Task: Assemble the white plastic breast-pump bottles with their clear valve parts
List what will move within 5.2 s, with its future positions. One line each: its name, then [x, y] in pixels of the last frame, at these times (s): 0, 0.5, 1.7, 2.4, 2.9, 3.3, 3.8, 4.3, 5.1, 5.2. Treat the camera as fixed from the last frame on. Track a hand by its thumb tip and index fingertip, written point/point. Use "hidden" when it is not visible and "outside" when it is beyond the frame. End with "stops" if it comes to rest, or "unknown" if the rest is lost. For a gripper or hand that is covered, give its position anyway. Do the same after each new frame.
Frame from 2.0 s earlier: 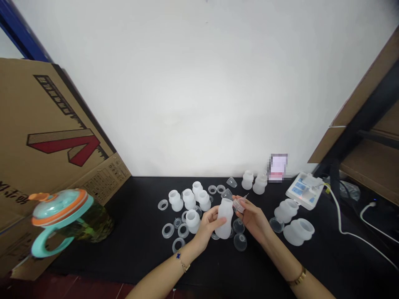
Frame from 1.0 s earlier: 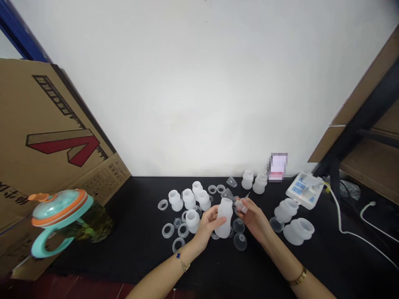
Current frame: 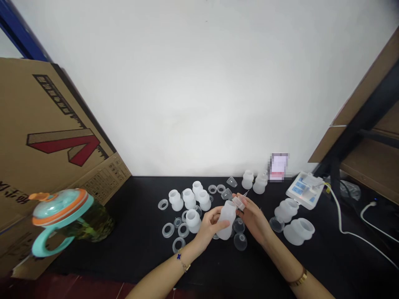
left hand: [231, 222]/[230, 210] [233, 228]/[232, 212] [233, 227]/[232, 212] [233, 228]/[232, 213] [233, 227]/[234, 213] stops
right hand: [243, 198]/[237, 195] [239, 203]/[234, 199] [237, 204]/[232, 200] [236, 204]/[232, 200] [236, 204]/[231, 201] [236, 203]/[231, 200] stops

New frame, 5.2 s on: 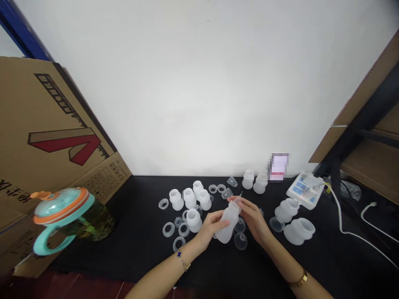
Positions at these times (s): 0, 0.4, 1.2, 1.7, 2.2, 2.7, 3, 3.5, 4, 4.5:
left hand: [231, 221]/[235, 215] [231, 222]/[235, 215] [232, 223]/[235, 214] [233, 226]/[234, 214] [234, 228]/[235, 215] [236, 230]/[235, 217] [237, 232]/[236, 218] [238, 234]/[236, 217] stops
right hand: [239, 201]/[231, 198] [238, 201]/[231, 199] [237, 203]/[232, 202] [236, 203]/[235, 204] [236, 204]/[238, 207] [235, 204]/[239, 210] [235, 204]/[241, 211] [234, 204]/[242, 213] [233, 204]/[244, 215] [233, 204]/[245, 216]

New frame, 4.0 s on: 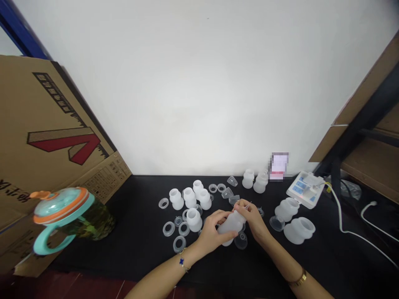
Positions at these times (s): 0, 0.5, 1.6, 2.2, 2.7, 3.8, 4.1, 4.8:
left hand: [239, 234]/[236, 215] [240, 235]/[236, 215] [229, 219]/[233, 213] [229, 219]/[234, 213] [229, 220]/[234, 214] [233, 224]/[234, 213] stops
right hand: [234, 204]/[244, 215] [233, 204]/[245, 215] [241, 198]/[230, 197] [239, 200]/[233, 199] [238, 201]/[236, 203] [238, 202]/[239, 206] stops

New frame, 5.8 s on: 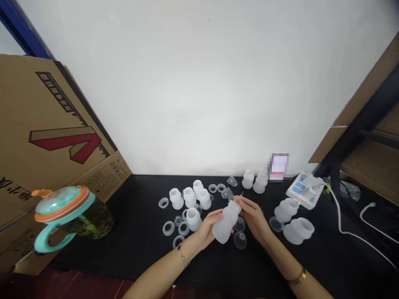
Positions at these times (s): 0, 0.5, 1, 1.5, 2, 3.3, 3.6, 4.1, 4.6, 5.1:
left hand: [224, 213]/[234, 213] [221, 209]/[233, 214] [220, 207]/[235, 215] [219, 207]/[234, 217] [223, 215]/[232, 217] [231, 225]/[233, 216] [232, 225]/[233, 215] [231, 224]/[232, 214] [226, 217]/[233, 213] [227, 219]/[234, 215]
right hand: [239, 200]/[233, 198] [240, 200]/[234, 195] [241, 201]/[235, 195] [241, 201]/[236, 196] [241, 203]/[236, 199] [238, 203]/[240, 205] [238, 203]/[241, 205] [239, 202]/[243, 206] [239, 201]/[232, 202] [239, 201]/[232, 201]

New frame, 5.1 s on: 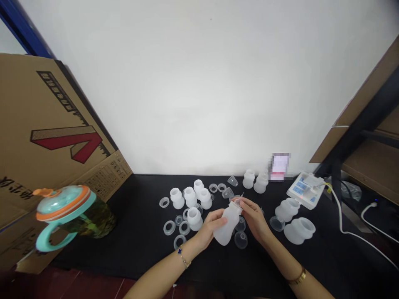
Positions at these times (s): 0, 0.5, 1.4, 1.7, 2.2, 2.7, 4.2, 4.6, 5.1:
white plastic bottle: [226, 225] [227, 225] [228, 226] [229, 229] [230, 231] [230, 230] [231, 230] [232, 237] [233, 236]
clear valve cap with thin tip: [236, 207] [236, 207] [237, 208] [238, 210] [239, 212] [239, 212] [239, 212] [244, 220] [244, 220]
left hand: [228, 218]/[234, 214] [230, 220]/[234, 215] [231, 221]/[234, 215] [229, 221]/[235, 223] [232, 225]/[237, 223] [233, 225]/[238, 221] [235, 227]/[238, 221] [235, 230]/[239, 231] [238, 234]/[241, 228]
right hand: [240, 201]/[233, 201] [240, 201]/[234, 201] [238, 201]/[235, 204] [239, 202]/[229, 203] [239, 203]/[228, 206] [238, 202]/[229, 207] [237, 202]/[230, 207] [237, 207]/[229, 212] [236, 202]/[230, 215]

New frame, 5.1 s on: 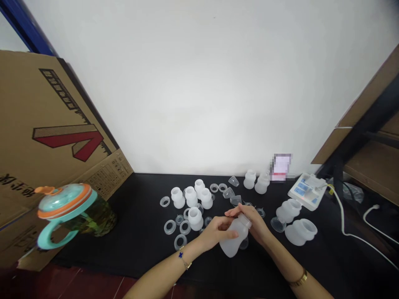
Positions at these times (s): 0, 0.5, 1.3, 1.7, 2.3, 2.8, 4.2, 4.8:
right hand: [238, 203]/[231, 215] [237, 202]/[232, 215] [237, 203]/[232, 215] [237, 202]/[232, 214] [237, 200]/[230, 213] [238, 206]/[236, 216] [238, 205]/[252, 222] [238, 205]/[251, 220]

